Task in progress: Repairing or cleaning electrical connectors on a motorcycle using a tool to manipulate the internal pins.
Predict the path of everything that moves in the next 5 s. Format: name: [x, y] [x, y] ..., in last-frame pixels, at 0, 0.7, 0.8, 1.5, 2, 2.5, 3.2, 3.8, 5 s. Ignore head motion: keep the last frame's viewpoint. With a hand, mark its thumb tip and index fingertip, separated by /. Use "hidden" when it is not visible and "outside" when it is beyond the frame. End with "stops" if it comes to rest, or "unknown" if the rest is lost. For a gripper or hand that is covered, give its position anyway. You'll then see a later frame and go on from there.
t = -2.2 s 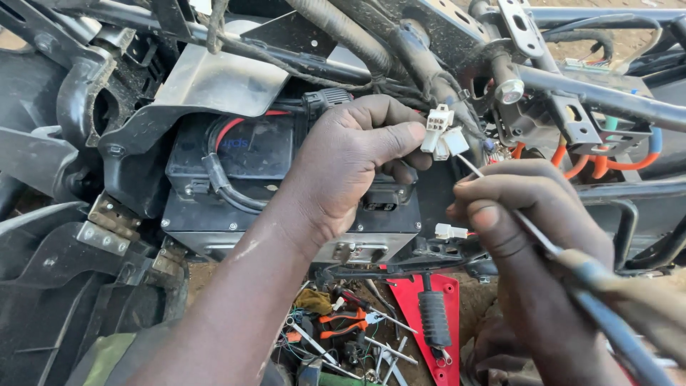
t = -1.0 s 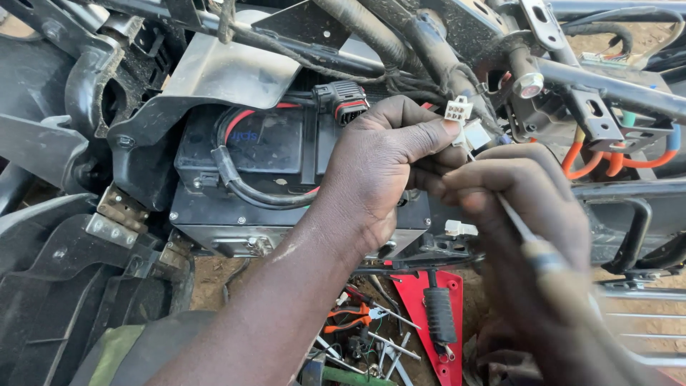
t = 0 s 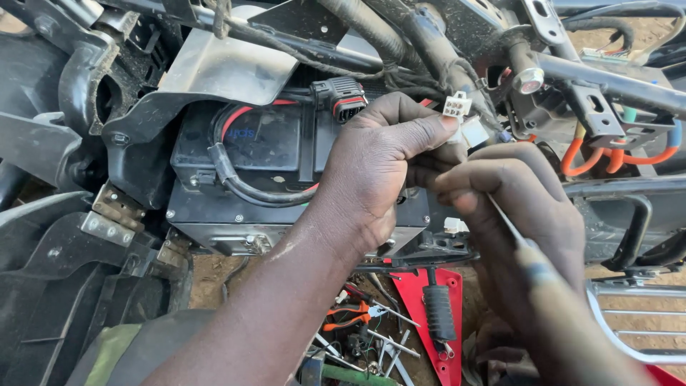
large scissors with tan and dark handles: [530, 254] [501, 262] [499, 259] [510, 265] [586, 254] [582, 249] [573, 229] [553, 216] [562, 206]
white multi-pin connector: [457, 106] [456, 106] [456, 107] [456, 107] [456, 110] [457, 114] [467, 111] stops
left hand: [454, 120]/[438, 132] [454, 117]/[436, 136] [454, 120]/[438, 135] [453, 119]/[437, 132] [457, 125]/[435, 141] [454, 131]/[462, 92] [464, 121]/[456, 117] [466, 115]/[455, 119] [472, 118]/[453, 129]
right hand: [463, 191]/[438, 191] [453, 188]/[436, 184] [452, 186]/[435, 184] [463, 189]/[441, 182] [490, 194]/[462, 193] [496, 175]/[529, 166] [495, 157]/[505, 153] [486, 144]/[490, 145] [486, 146]/[495, 142]

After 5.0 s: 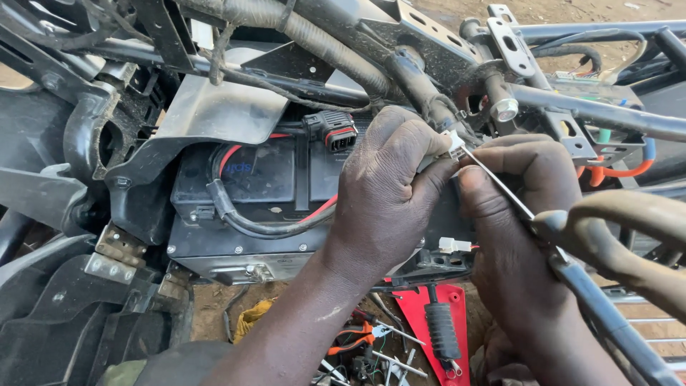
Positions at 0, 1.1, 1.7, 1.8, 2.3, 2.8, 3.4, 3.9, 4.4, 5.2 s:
large scissors with tan and dark handles: [547, 227] [559, 236] [603, 248] [613, 257] [554, 233] [592, 213] [564, 240] [546, 234] [629, 257] [535, 234]
right hand: [472, 173]/[480, 169] [489, 191]/[490, 178] [504, 200]/[482, 167] [514, 202]/[503, 161] [482, 183]/[477, 167] [505, 176]/[486, 161] [486, 201]/[487, 166] [475, 190]/[468, 160] [509, 190]/[504, 162] [480, 190]/[499, 145]

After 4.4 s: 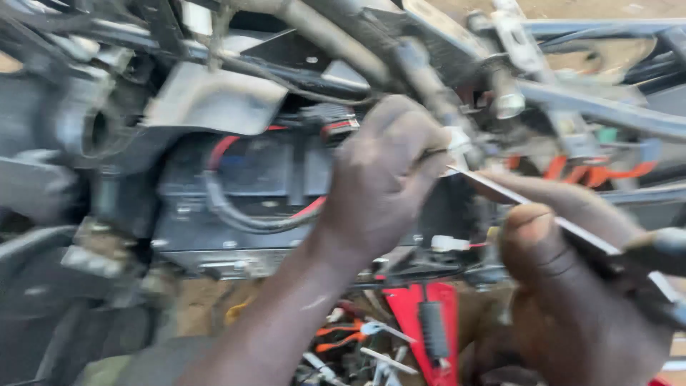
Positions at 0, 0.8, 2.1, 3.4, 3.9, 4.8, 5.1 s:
large scissors with tan and dark handles: [625, 261] [532, 236] [606, 238] [555, 228] [491, 275] [475, 282] [494, 272]
right hand: [507, 191]/[502, 163] [478, 191]/[497, 146] [515, 192]/[501, 176] [490, 184]/[486, 162] [444, 242]/[467, 177] [453, 242]/[457, 178] [462, 234]/[468, 170]

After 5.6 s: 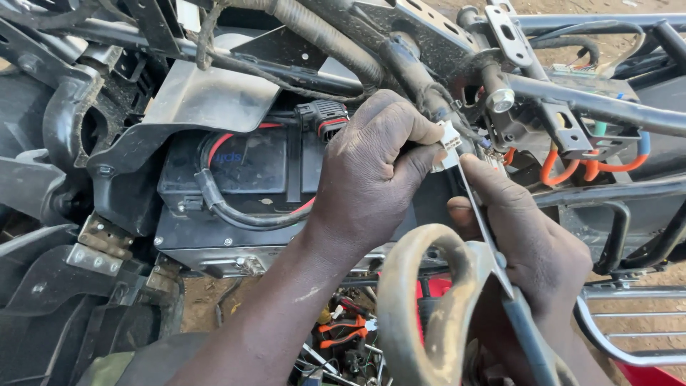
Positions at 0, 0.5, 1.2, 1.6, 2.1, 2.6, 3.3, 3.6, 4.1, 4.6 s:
large scissors with tan and dark handles: [495, 261] [484, 277] [516, 254] [505, 250] [522, 235] [541, 227] [511, 286] [553, 230] [535, 232] [539, 228]
right hand: [461, 218]/[472, 160] [445, 219]/[445, 169] [483, 214]/[475, 143] [463, 215]/[469, 155] [460, 191]/[467, 175] [486, 189]/[475, 159] [442, 244]/[439, 185] [486, 187]/[476, 159] [479, 195]/[475, 161] [481, 194]/[473, 162]

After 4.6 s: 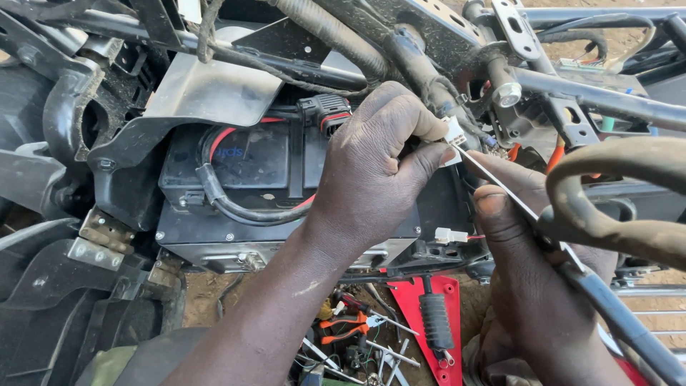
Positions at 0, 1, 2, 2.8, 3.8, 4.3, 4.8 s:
large scissors with tan and dark handles: [548, 226] [507, 289] [538, 217] [555, 223] [563, 222] [555, 220] [505, 241]
right hand: [488, 191]/[480, 158] [454, 250]/[441, 190] [479, 184]/[478, 149] [494, 182]/[487, 156] [493, 184]/[488, 160] [494, 181]/[489, 155] [468, 212]/[484, 144]

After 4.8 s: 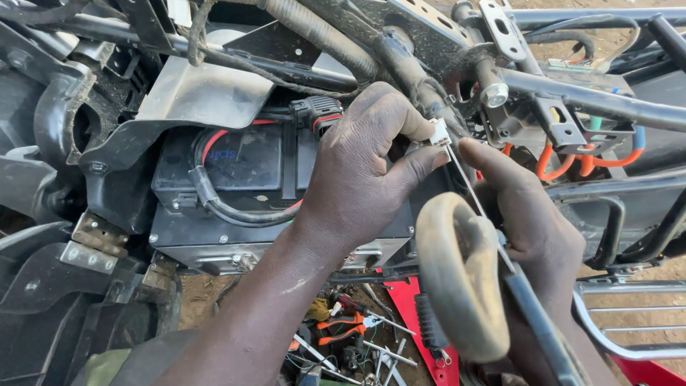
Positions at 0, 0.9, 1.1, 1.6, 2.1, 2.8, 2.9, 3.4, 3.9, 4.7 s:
large scissors with tan and dark handles: [494, 238] [479, 263] [476, 256] [503, 290] [481, 257] [475, 264] [476, 262] [481, 243] [475, 264] [473, 251]
left hand: [446, 146]/[421, 142] [438, 144]/[417, 147] [437, 145]/[415, 148] [440, 151]/[419, 147] [438, 147]/[415, 150] [438, 147]/[418, 147] [439, 148]/[417, 147] [439, 147]/[417, 146] [436, 151]/[416, 146] [429, 154]/[418, 146]
right hand: [457, 210]/[472, 143] [432, 221]/[426, 221] [430, 212]/[424, 220] [446, 238]/[430, 243] [435, 212]/[427, 215] [432, 216]/[425, 225] [429, 215]/[425, 221] [429, 200]/[428, 208] [429, 217]/[423, 218] [424, 201]/[421, 213]

